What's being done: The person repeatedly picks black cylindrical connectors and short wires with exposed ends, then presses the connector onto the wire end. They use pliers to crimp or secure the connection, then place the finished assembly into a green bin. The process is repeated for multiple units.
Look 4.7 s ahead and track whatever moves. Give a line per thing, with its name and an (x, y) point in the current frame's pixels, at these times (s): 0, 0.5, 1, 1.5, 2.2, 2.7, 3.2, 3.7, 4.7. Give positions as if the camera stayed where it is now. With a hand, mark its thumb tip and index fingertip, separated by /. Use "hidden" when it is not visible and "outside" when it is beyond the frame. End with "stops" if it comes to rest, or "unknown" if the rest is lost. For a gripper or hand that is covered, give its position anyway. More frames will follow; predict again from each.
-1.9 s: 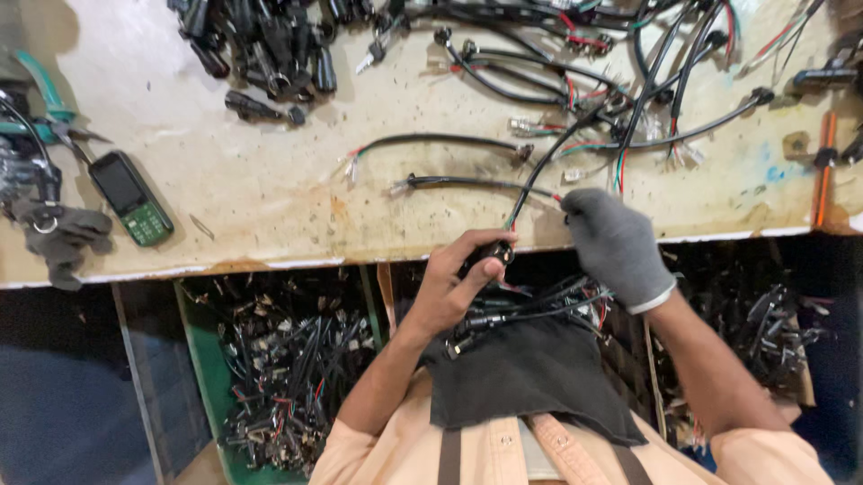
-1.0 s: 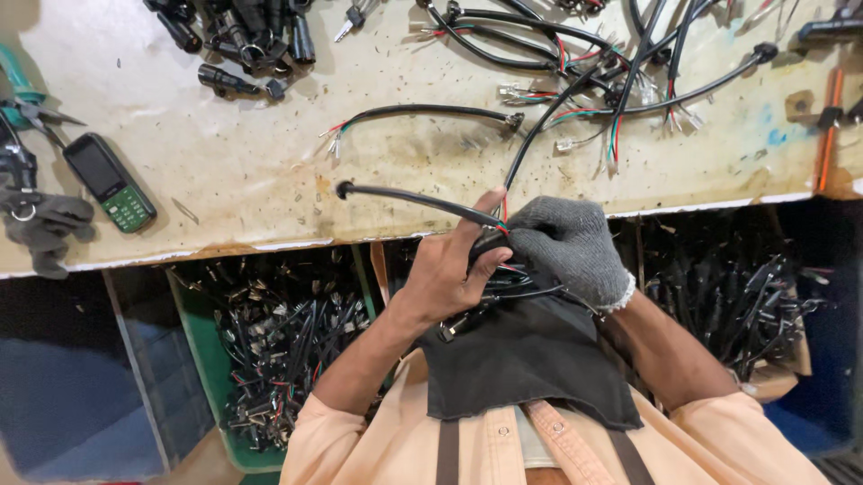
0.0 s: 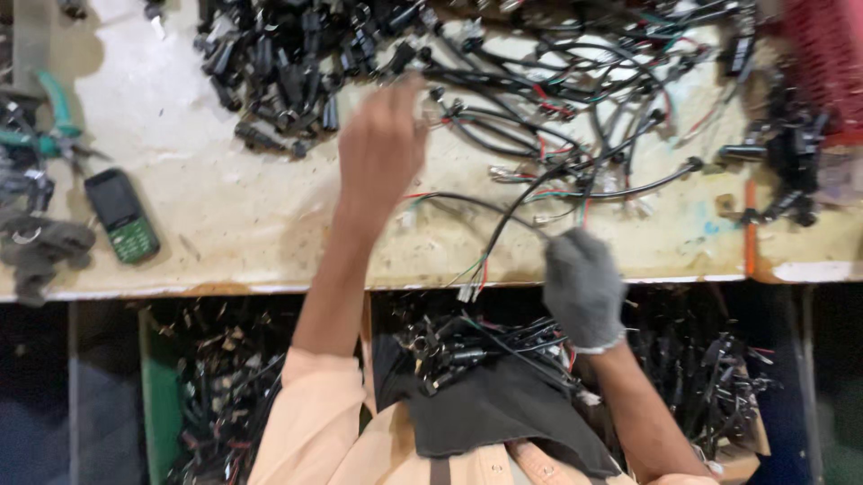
black sleeved wire: (479, 203) (512, 250) (643, 269) (600, 273) (528, 364) hidden hidden hidden hidden
black cylindrical connector: hidden (346, 59) (471, 304) (493, 308) (464, 338) hidden hidden hidden hidden
black sleeved wire: hidden hidden hidden (484, 91) (489, 90) (488, 175) (496, 177) (515, 173) (476, 218)
black cylindrical connector: hidden hidden hidden hidden hidden hidden (338, 126) (462, 263) (473, 299)
black sleeved wire: hidden hidden hidden (503, 119) (504, 115) (490, 162) (495, 162) stops
black cylindrical connector: hidden hidden hidden hidden hidden hidden (366, 113) (391, 154) (391, 154)
black cylindrical connector: hidden hidden hidden hidden (363, 56) (363, 56) (350, 106) (351, 145) (351, 145)
left hand: (424, 120)/(416, 77) (369, 65)/(358, 41) (480, 310)/(493, 288) (508, 319)/(503, 280) (462, 398)/(474, 380) (367, 77)/(334, 27) (363, 131)/(346, 87) (437, 291)/(469, 253) (489, 307)/(482, 274)
right hand: (549, 250)/(553, 241) (577, 256)/(580, 250) (538, 286)/(536, 282) (517, 306)/(521, 308) (541, 109)/(554, 104) (531, 248)/(540, 245) (556, 243)/(559, 234) (566, 248)/(561, 245) (494, 309)/(499, 303)

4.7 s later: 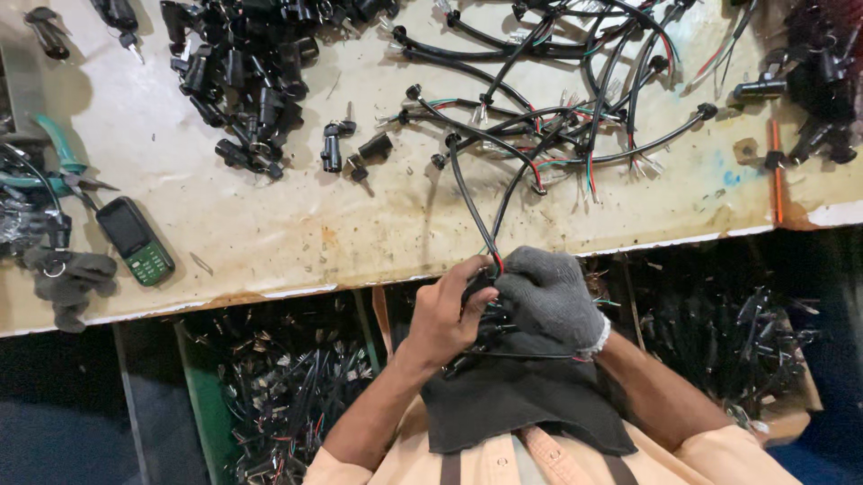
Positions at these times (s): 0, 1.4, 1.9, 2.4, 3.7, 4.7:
black sleeved wire: (469, 202) (506, 334) hidden hidden hidden hidden
black sleeved wire: (483, 135) (466, 144) (412, 234) (409, 201) (505, 302) hidden
black cylindrical connector: (374, 147) (413, 248) (468, 276) (471, 283) hidden hidden
black cylindrical connector: (332, 150) (332, 150) (332, 150) (332, 150) (451, 255) (458, 323)
black sleeved wire: (499, 129) (499, 129) (499, 129) (499, 129) (508, 249) (531, 326)
black sleeved wire: (512, 189) (512, 189) (512, 189) (512, 189) (512, 189) (497, 217)
left hand: (494, 291)/(483, 258) (435, 249)/(430, 226) (487, 281)/(473, 261) (500, 292)/(468, 224) (472, 265)/(468, 238) (476, 378)/(497, 360)
right hand: (502, 292)/(507, 284) (525, 213)/(521, 200) (495, 273)/(497, 255) (500, 281)/(502, 280) (513, 259)/(507, 243) (521, 206)/(520, 183)

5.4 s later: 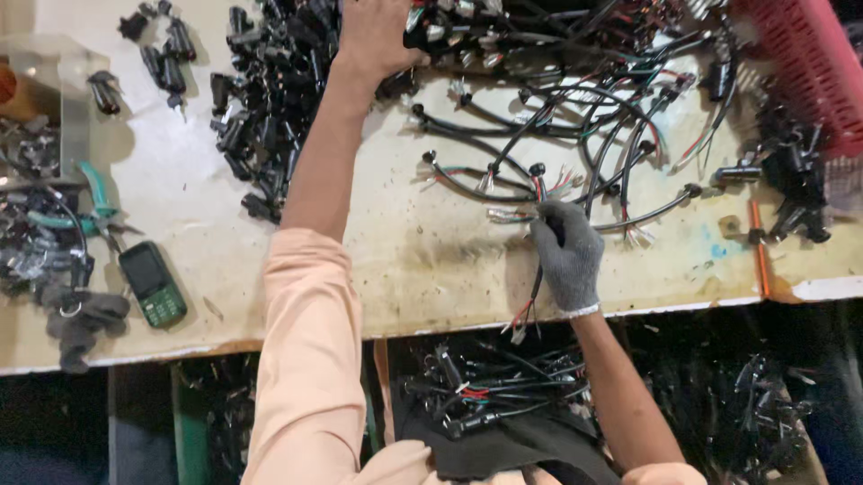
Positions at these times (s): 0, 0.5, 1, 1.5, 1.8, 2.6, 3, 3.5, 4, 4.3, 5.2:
black sleeved wire: (539, 269) (548, 259) (551, 248) (535, 243) (538, 289) (544, 401) (546, 405) hidden hidden hidden hidden
black cylindrical connector: hidden hidden hidden (383, 257) (471, 348) (500, 373) (473, 394) hidden hidden hidden hidden
black sleeved wire: hidden hidden (508, 173) (508, 173) (508, 173) (508, 173) (508, 173) (489, 214) (492, 222) (487, 262) (425, 293)
black cylindrical connector: hidden hidden hidden hidden (383, 250) (383, 250) (383, 250) (387, 244) (378, 289) (469, 333) (477, 341)
right hand: (538, 222)/(545, 208) (554, 220)/(565, 198) (554, 258)/(552, 234) (524, 240)/(528, 228) (547, 300)/(537, 290) (524, 374)/(541, 371) (559, 316)/(545, 306) (542, 292)/(540, 290) (550, 285)/(546, 272) (534, 335)/(532, 329) (500, 337)/(502, 328)

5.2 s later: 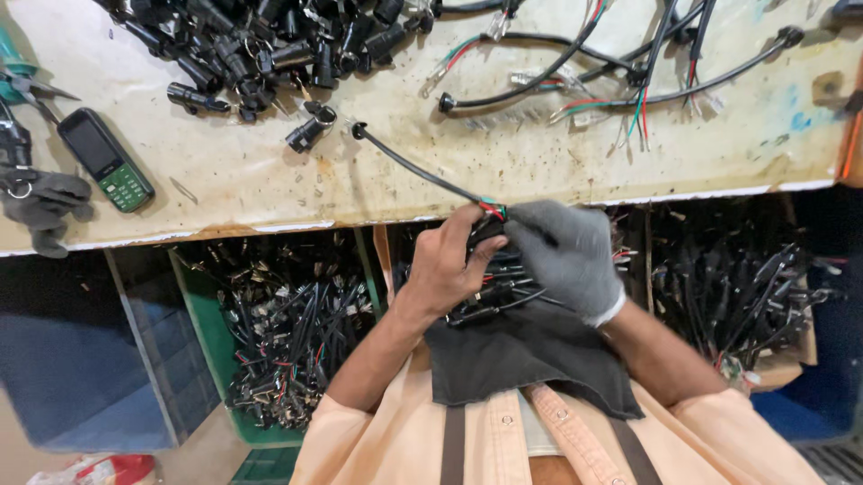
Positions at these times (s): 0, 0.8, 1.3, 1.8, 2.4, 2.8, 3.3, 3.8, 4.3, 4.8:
black sleeved wire: (425, 174) (548, 267) (553, 267) hidden hidden hidden hidden hidden hidden hidden
black cylindrical connector: (485, 230) (461, 244) hidden hidden hidden hidden hidden hidden hidden hidden
black sleeved wire: (526, 88) (453, 113) (631, 113) (585, 258) (575, 288) (558, 270) hidden hidden hidden hidden
black cylindrical connector: hidden hidden hidden (483, 201) (505, 251) (467, 264) hidden hidden hidden hidden
black sleeved wire: (560, 42) (560, 42) (560, 42) (560, 42) (560, 42) (560, 42) (500, 122) (723, 49) (601, 140) (698, 250)
left hand: (505, 237)/(490, 202) (490, 279)/(486, 253) (369, 46)/(363, 18) (495, 212)/(497, 175) (517, 273)/(518, 220) (504, 321)/(501, 300) (401, 29)/outside (423, 46)/(403, 8) (468, 3)/outside outside
right hand: (512, 225)/(514, 216) (460, 118)/(460, 91) (624, 115)/(625, 94) (560, 194)/(550, 191) (537, 261)/(541, 254) (591, 146)/(600, 144) (569, 140)/(579, 138) (607, 122)/(604, 111) (657, 151)/(666, 140) (748, 152)/(779, 129)

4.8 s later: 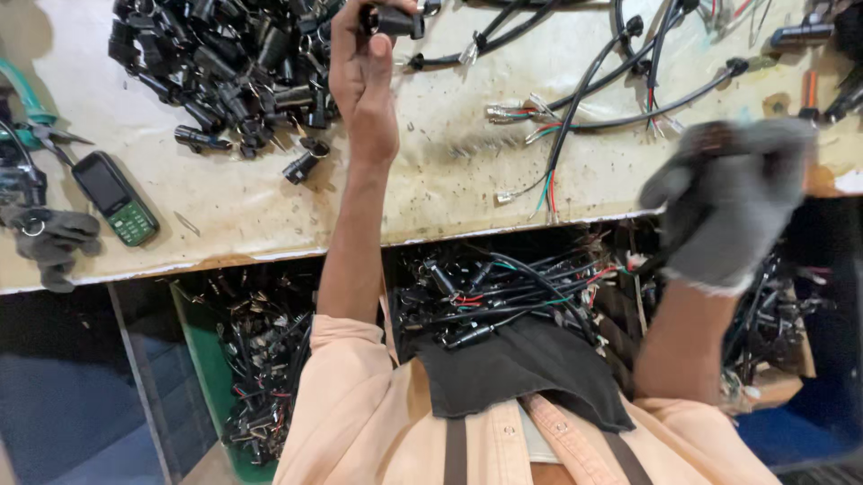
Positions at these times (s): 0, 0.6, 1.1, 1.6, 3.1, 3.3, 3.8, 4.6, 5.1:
black sleeved wire: (661, 256) (576, 205) (500, 243) (561, 297) (510, 270) hidden hidden hidden hidden
black cylindrical connector: (392, 20) (341, 165) (469, 228) (492, 233) (446, 268) hidden hidden hidden hidden
black sleeved wire: hidden (411, 90) (428, 126) (428, 126) hidden hidden (499, 132) (523, 151) (452, 172)
black cylindrical connector: (301, 166) (301, 166) (301, 166) (301, 166) (301, 166) (301, 166) (301, 166) (484, 243) (472, 255)
left hand: (385, 48)/(387, 6) (340, 165)/(336, 135) (480, 243)/(481, 197) (502, 249)/(491, 215) (495, 296)/(500, 273) (496, 325)/(497, 297) (346, 215)/(319, 197) (502, 264)/(497, 232) (494, 263)/(484, 230)
right hand: (704, 168)/(727, 146) (583, 210)/(586, 188) (488, 232)/(496, 225) (512, 224)/(517, 232) (629, 72)/(605, 68) (653, 97)/(639, 98) (575, 184)/(589, 179) (550, 240)/(545, 234) (503, 252)/(501, 234)

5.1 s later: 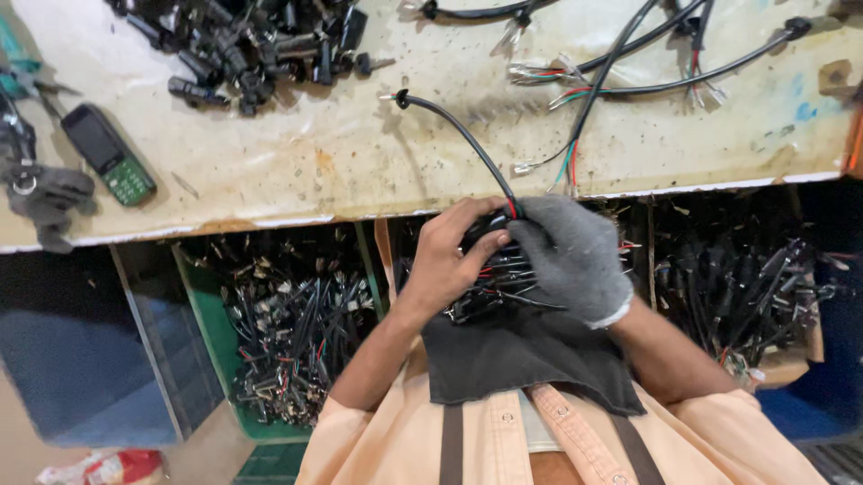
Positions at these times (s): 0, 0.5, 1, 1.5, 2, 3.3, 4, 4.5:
black sleeved wire: (469, 139) (498, 132) (554, 293) hidden hidden hidden hidden hidden
black cylindrical connector: (485, 229) (494, 234) (462, 276) hidden hidden hidden hidden hidden
black sleeved wire: (708, 75) (708, 75) (681, 105) (592, 128) (669, 125) (675, 250) (547, 280) (554, 275)
black cylindrical connector: hidden hidden hidden hidden hidden (501, 236) (472, 281) hidden
black sleeved wire: hidden hidden hidden (636, 68) (636, 68) (636, 68) (600, 90) (552, 110)
left hand: (508, 238)/(499, 202) (511, 242)/(502, 197) (489, 301)/(497, 274) outside (412, 41)/outside (510, 254)/(512, 220) (491, 326)/(476, 313) (486, 281)/(462, 274)
right hand: (517, 226)/(517, 208) (521, 232)/(524, 234) (790, 44)/(790, 37) (677, 63)/(698, 40) (816, 49)/outside (525, 258)/(532, 247) (605, 95)/(594, 73) (630, 50)/(651, 20)

